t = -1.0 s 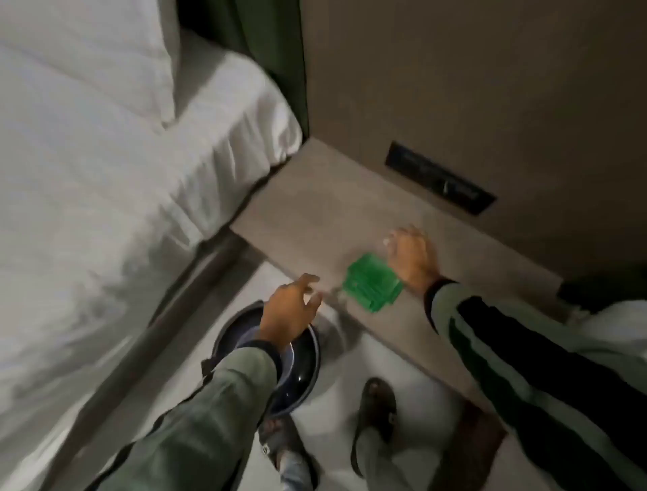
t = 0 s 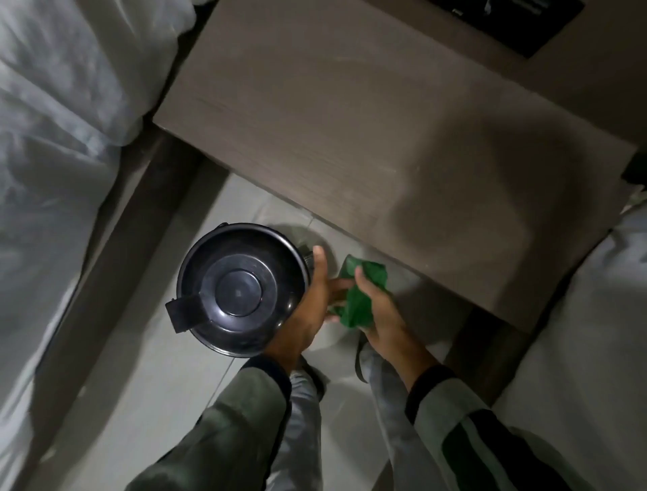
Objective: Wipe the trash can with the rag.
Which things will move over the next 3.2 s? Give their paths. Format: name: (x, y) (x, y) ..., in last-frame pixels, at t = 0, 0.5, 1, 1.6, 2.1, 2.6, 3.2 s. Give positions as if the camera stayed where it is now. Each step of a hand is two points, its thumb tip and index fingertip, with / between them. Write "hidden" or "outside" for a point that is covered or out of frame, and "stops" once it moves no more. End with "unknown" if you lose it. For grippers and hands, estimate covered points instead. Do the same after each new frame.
green rag: (361, 291) (378, 314) (243, 296) (256, 294) (271, 288) (277, 294) (269, 294)
black pedal trash can: (243, 291) (236, 286) (230, 287) (221, 282) (223, 300) (236, 326) (237, 319)
left hand: (322, 246)/(363, 281) (309, 261)/(239, 248) (217, 250)/(188, 239) (185, 241)/(176, 247) (210, 305)/(167, 258) (245, 403)/(212, 326) (257, 382)/(216, 310)
right hand: (350, 272)/(341, 279) (371, 312)/(384, 305) (245, 320)/(247, 281) (238, 309)/(258, 288) (267, 302)/(274, 280) (284, 307)/(285, 286) (269, 312)/(268, 289)

